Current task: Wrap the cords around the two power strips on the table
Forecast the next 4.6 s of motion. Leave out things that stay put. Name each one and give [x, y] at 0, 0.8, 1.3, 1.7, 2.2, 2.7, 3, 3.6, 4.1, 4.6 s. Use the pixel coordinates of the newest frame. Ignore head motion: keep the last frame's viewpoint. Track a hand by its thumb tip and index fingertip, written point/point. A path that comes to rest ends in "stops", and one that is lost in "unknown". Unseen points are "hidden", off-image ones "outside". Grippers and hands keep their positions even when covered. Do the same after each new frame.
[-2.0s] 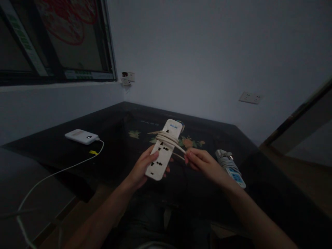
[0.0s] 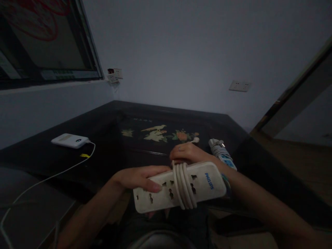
white Philips power strip with cord: [179, 187] [168, 155] [161, 147] [164, 151] [161, 151] [162, 157] [164, 159] [159, 153] [163, 156] [185, 185]
left hand: [160, 190]/[175, 182] [163, 165]/[163, 158] [158, 155]/[158, 154] [162, 159]/[162, 151] [159, 160]/[162, 155] [158, 162]/[165, 159] [158, 162]/[170, 163] [146, 159]/[163, 169] [152, 160]/[167, 172] [164, 185]/[181, 186]

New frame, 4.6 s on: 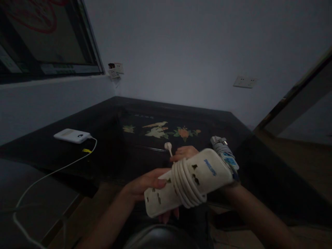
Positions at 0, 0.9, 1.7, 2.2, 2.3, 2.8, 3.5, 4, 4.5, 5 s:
white Philips power strip with cord: [187, 183] [181, 179] [178, 159] [177, 157] [177, 158] [172, 159] [178, 165] [171, 166] stops
left hand: [165, 182]/[183, 183] [181, 180]/[181, 181] [173, 164]/[175, 161] [175, 166]/[172, 161] [174, 166]/[172, 161] [178, 175]/[172, 158] [169, 177]/[174, 158] [164, 164]/[175, 161] [160, 163]/[179, 164] [163, 166]/[179, 163]

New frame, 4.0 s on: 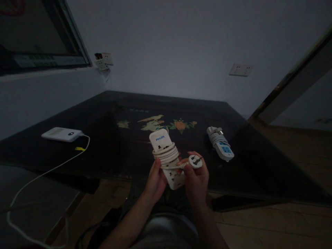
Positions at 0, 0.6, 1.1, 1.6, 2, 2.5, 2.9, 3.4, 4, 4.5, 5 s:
white Philips power strip with cord: [167, 158] [166, 159] [167, 158] [160, 151] [163, 153] [166, 153] [169, 154] stops
left hand: [159, 157]/[171, 153] [155, 155]/[175, 156] [158, 158]/[175, 155] [154, 159]/[160, 146] [156, 160]/[160, 147] [163, 162]/[161, 146] [165, 161]/[165, 149] [165, 160]/[166, 154] [161, 157]/[168, 155] [161, 156]/[168, 153] [161, 154]/[167, 153]
right hand: [183, 162]/[189, 154] [182, 165]/[188, 152] [189, 161]/[195, 154] [180, 158]/[179, 145] [178, 160]/[175, 146] [181, 154]/[179, 144] [185, 155]/[181, 145] [176, 160]/[178, 148] [177, 167]/[179, 150] [180, 166]/[181, 150] [173, 173]/[175, 160]

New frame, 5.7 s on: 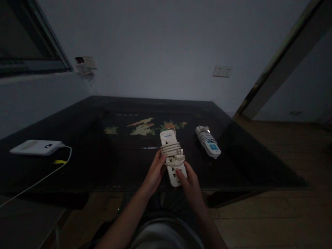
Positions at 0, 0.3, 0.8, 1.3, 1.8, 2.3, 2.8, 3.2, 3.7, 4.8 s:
white Philips power strip with cord: [173, 156] [170, 157] [170, 157] [169, 159] [165, 161] [159, 164] [159, 164] [161, 162] [160, 159] [155, 159]
left hand: [166, 154]/[167, 148] [169, 152]/[170, 149] [166, 155]/[168, 153] [163, 160]/[166, 153] [158, 163]/[166, 153] [154, 160]/[162, 152] [151, 163]/[162, 150] [157, 166]/[164, 153] [161, 163]/[159, 152] [159, 167]/[162, 156]
right hand: [176, 169]/[176, 160] [175, 172]/[176, 160] [176, 172]/[175, 161] [175, 175]/[172, 164] [173, 177]/[171, 164] [166, 183]/[164, 171] [167, 182]/[165, 169] [169, 179]/[176, 166] [161, 177]/[171, 164] [171, 166]/[177, 164]

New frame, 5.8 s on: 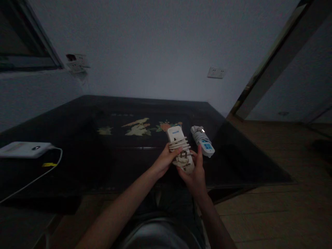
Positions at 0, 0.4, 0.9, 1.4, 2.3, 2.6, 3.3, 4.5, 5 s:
white Philips power strip with cord: [180, 147] [184, 143] [183, 145] [183, 145] [174, 149] [173, 149] [169, 155] [168, 157] [171, 158]
left hand: [182, 147]/[179, 142] [186, 141]/[186, 138] [184, 141]/[183, 138] [184, 142]/[184, 141] [178, 149]/[173, 144] [176, 152]/[171, 146] [171, 160]/[169, 149] [171, 164]/[172, 149] [170, 153]/[170, 151]
right hand: [179, 166]/[199, 145] [183, 157]/[193, 141] [183, 153]/[191, 141] [187, 158]/[189, 144] [178, 161]/[184, 153] [177, 164]/[182, 156] [175, 172]/[179, 162] [178, 163]/[180, 153] [175, 162]/[181, 146]

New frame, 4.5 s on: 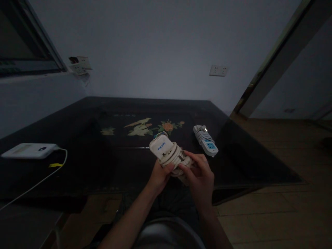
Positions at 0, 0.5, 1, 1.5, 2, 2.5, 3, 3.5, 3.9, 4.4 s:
white Philips power strip with cord: [171, 157] [174, 158] [174, 156] [175, 153] [175, 153] [176, 157] [179, 154] [189, 143] [191, 140] [193, 141]
left hand: [174, 164]/[175, 149] [173, 153]/[173, 150] [174, 154]/[171, 148] [183, 163]/[167, 146] [184, 162]/[167, 145] [183, 166]/[169, 146] [184, 156]/[175, 144] [194, 143]/[188, 136] [196, 141]/[184, 127] [195, 137]/[187, 128]
right hand: [181, 163]/[183, 153] [178, 162]/[184, 146] [177, 170]/[186, 149] [178, 168]/[187, 148] [178, 168]/[186, 151] [178, 169]/[183, 150] [183, 162]/[187, 149] [190, 148]/[195, 138] [192, 146]/[197, 133] [197, 150]/[201, 140]

